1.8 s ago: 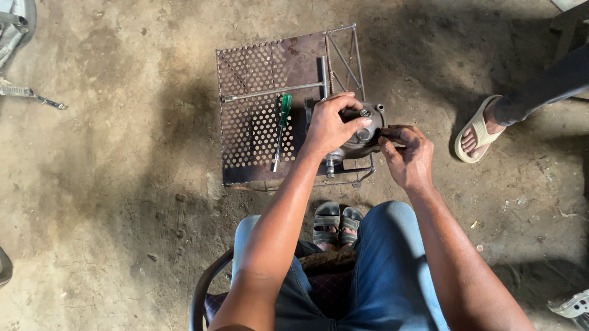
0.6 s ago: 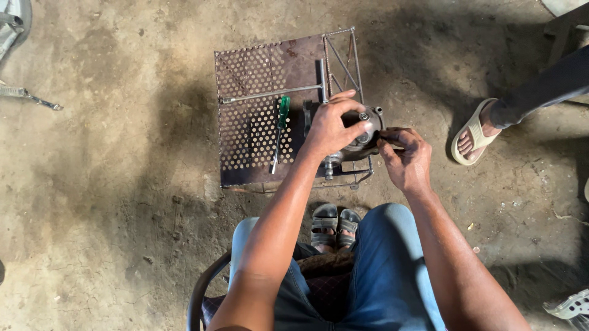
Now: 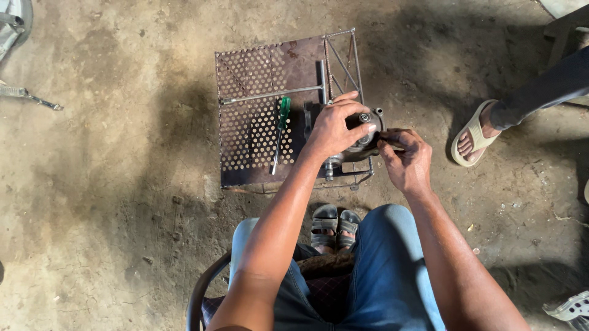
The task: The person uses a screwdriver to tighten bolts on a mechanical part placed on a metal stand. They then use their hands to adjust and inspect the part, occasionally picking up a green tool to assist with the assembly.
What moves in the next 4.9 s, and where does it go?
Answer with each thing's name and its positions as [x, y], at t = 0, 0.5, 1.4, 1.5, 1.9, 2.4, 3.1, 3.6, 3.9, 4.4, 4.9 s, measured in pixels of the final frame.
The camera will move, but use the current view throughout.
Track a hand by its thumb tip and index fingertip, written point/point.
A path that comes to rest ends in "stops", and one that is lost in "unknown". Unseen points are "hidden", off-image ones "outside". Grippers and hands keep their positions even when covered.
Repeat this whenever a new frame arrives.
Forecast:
left hand: [372, 128]/[366, 111] [375, 129]/[369, 112] [366, 127]/[358, 115] [370, 130]/[363, 115] [369, 126]/[359, 113] [368, 128]/[359, 113] [374, 132]/[371, 114] [369, 127]/[364, 113] [360, 124]/[359, 111] [330, 120]/[330, 110] [300, 130]/[298, 123]
right hand: [383, 143]/[383, 135] [382, 144]/[383, 135] [383, 145]/[383, 136] [383, 145]/[383, 136] [384, 145]/[384, 136] [383, 144]/[384, 136] [384, 145]/[384, 135] [383, 145]/[383, 136] [381, 144]/[383, 134] [372, 121]/[371, 107] [373, 122]/[383, 112]

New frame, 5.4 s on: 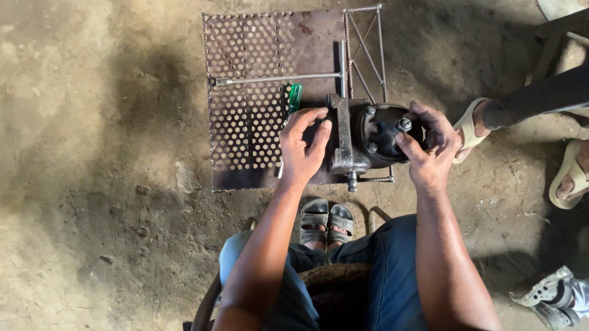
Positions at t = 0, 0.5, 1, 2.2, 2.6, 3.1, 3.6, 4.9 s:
green-handled screwdriver: [292, 110] [292, 110] [292, 110] [292, 110] [292, 110] [292, 110] [286, 116] [430, 59]
left hand: [327, 122]/[324, 110] [333, 125]/[329, 111] [333, 125]/[330, 112] [329, 124]/[324, 115] [327, 124]/[323, 114] [283, 111]/[276, 103] [289, 118]/[281, 109] [438, 76]/[433, 51]
right hand: [399, 134]/[417, 105] [392, 132]/[422, 98] [402, 133]/[422, 100] [405, 133]/[416, 108] [401, 133]/[413, 115] [400, 131]/[417, 109] [393, 130]/[408, 109] [392, 131]/[398, 102]

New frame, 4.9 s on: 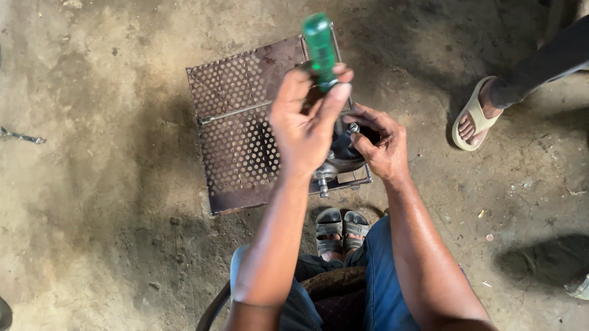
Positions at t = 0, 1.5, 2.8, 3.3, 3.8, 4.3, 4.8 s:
green-handled screwdriver: [327, 75] [371, 82] [362, 68] [367, 60] [372, 62] [366, 57] [343, 70]
left hand: [343, 87]/[331, 67] [388, 82]/[366, 25] [394, 65]/[385, 23] [396, 55]/[382, 12] [399, 61]/[389, 12] [391, 52]/[377, 9] [360, 55]/[341, 9]
right hand: [356, 136]/[356, 108] [346, 135]/[352, 116] [345, 135]/[352, 117] [342, 131]/[354, 119] [347, 135]/[354, 123] [346, 130]/[366, 127] [355, 132]/[364, 121]

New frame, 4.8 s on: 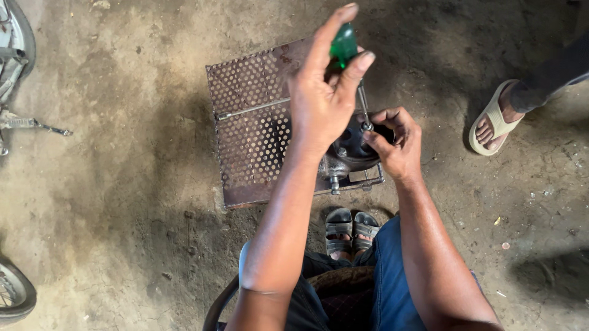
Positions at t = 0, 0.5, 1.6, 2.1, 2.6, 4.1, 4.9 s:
green-handled screwdriver: [352, 72] [225, 142] [273, 141] [276, 149] stops
left hand: [371, 57]/[352, 12] [208, 123]/[180, 116] [280, 129]/[272, 125] [346, 112]/[335, 108] [343, 123]/[336, 118] [341, 117]/[333, 112] [338, 120]/[335, 113]
right hand: [367, 134]/[378, 123] [360, 136]/[365, 123] [394, 114]/[392, 109] [394, 113]/[391, 107] [389, 118]/[386, 111] [380, 143]/[394, 137] [383, 147]/[384, 133]

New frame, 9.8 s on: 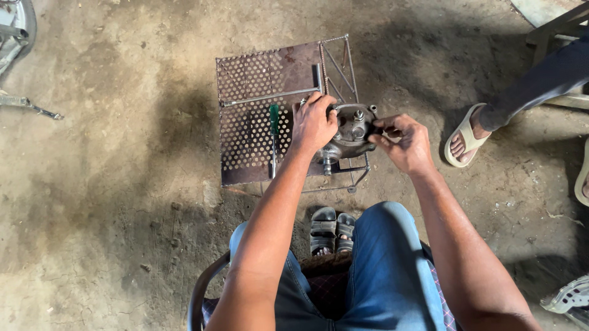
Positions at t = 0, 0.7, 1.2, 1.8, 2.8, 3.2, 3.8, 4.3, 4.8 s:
right hand: [374, 140]/[376, 126] [378, 135]/[377, 126] [378, 125]/[374, 113] [379, 127]/[375, 116] [380, 127]/[377, 114] [381, 127]/[382, 115] [383, 126]/[380, 115] [386, 120]/[383, 112] [388, 123]/[384, 116]

